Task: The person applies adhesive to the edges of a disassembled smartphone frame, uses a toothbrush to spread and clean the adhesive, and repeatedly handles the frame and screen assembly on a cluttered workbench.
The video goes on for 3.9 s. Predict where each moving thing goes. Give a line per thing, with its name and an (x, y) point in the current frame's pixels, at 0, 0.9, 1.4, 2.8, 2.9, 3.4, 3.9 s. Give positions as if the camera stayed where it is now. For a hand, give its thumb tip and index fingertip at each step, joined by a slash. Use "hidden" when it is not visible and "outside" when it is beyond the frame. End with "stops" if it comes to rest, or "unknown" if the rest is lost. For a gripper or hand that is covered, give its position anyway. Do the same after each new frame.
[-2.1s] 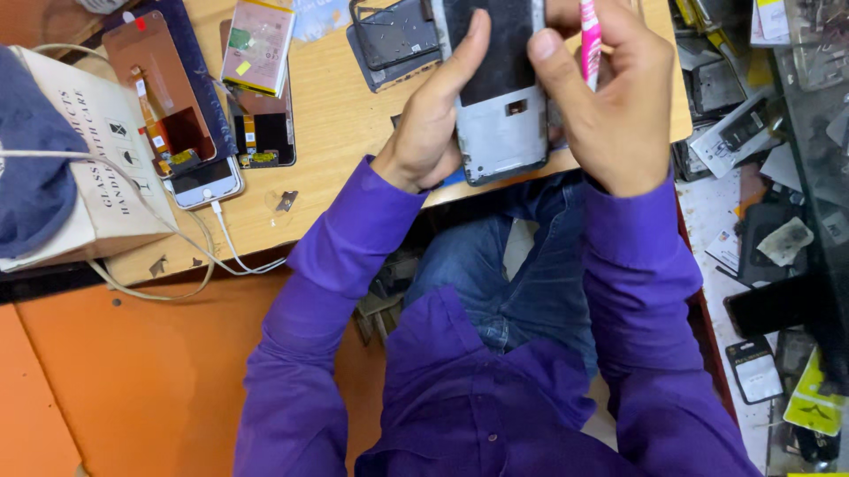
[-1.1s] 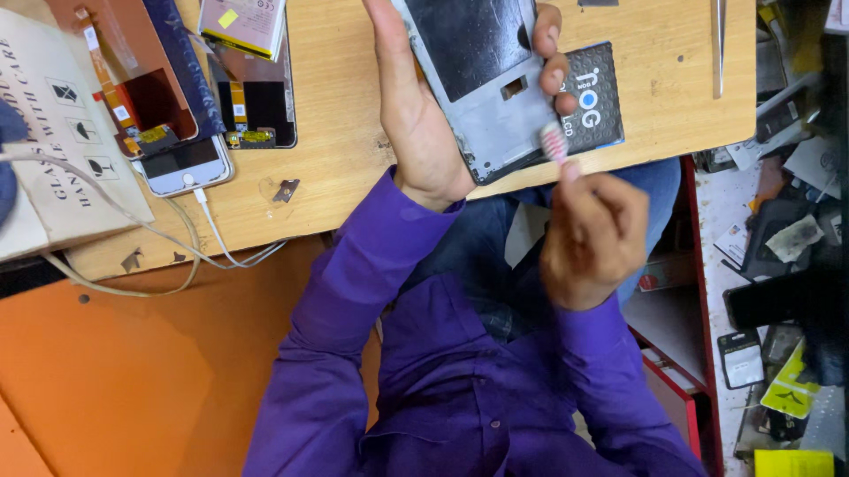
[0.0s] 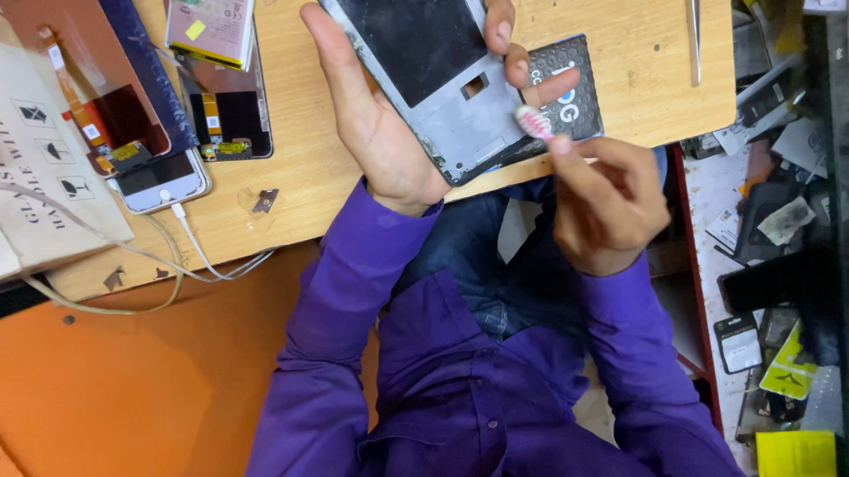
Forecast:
pink and white toothbrush: (547, 135) (509, 163) (631, 131) (512, 178) (515, 162) (505, 167) (495, 177)
right hand: (564, 160)/(564, 145) (535, 177)/(525, 158) (603, 156)/(610, 141) (529, 197)/(527, 172) (528, 192)/(526, 171) (530, 187)/(522, 161) (507, 203)/(506, 179)

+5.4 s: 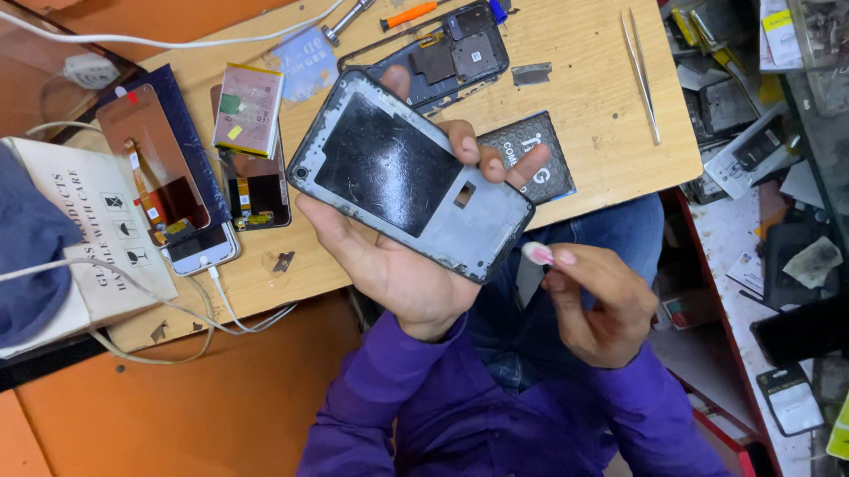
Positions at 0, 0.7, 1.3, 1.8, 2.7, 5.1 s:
grey smartphone frame: (411, 176) (401, 94) (382, 87) (399, 83) (410, 88) (459, 188)
pink and white toothbrush: (554, 258) (484, 187) (509, 158) (463, 193) (447, 243) (539, 90)
left hand: (285, 202)/(398, 97) (284, 45)/(444, 24) (277, 33)/(427, 23) (283, 42)/(448, 34) (283, 33)/(458, 14) (405, 247)/(409, 159)
right hand: (556, 264)/(575, 242) (504, 207)/(501, 181) (525, 183)/(525, 164) (478, 218)/(478, 194) (475, 242)/(470, 214) unknown

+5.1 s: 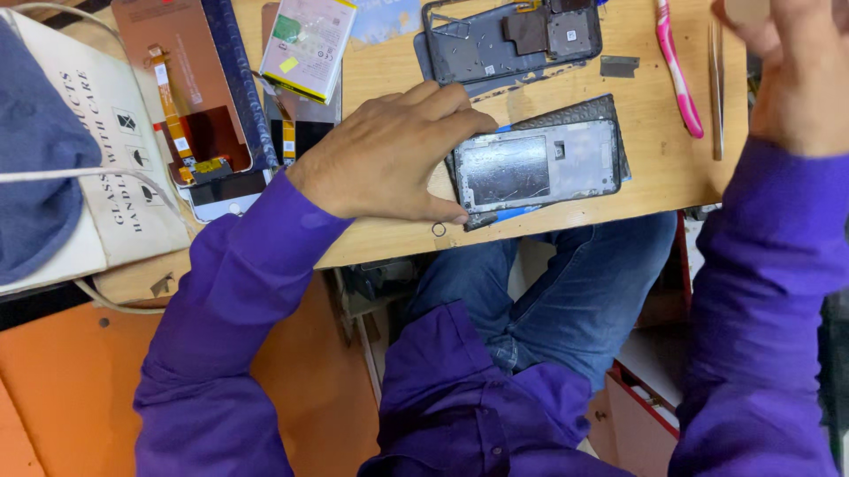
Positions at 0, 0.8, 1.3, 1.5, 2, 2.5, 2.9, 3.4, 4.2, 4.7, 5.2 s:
grey smartphone frame: (536, 166) (550, 149) stops
small glue bottle with green nozzle: hidden (605, 206) (572, 200) (562, 198) (560, 198) (562, 195) (565, 196) (607, 193) (626, 188) (665, 186) (701, 186)
left hand: (456, 217)/(488, 122) (474, 213)/(492, 114) (470, 212)/(499, 116) (471, 216)/(500, 116) (474, 217)/(503, 116) (472, 216)/(500, 116) (472, 214)/(500, 117) (469, 215)/(502, 116) (470, 211)/(500, 117) (473, 215)/(501, 119) (478, 213)/(501, 120)

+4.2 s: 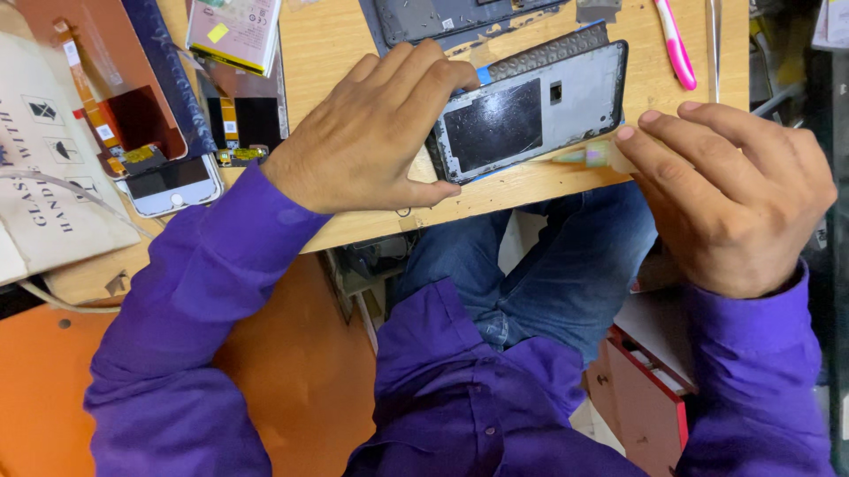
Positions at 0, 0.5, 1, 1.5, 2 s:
small glue bottle with green nozzle: (609, 155) (647, 150) (686, 147) (683, 146) (707, 143)
right hand: (648, 151)/(631, 141) (688, 156)/(670, 138) (728, 169)/(716, 138) (729, 166)/(719, 139) (745, 171)/(744, 143)

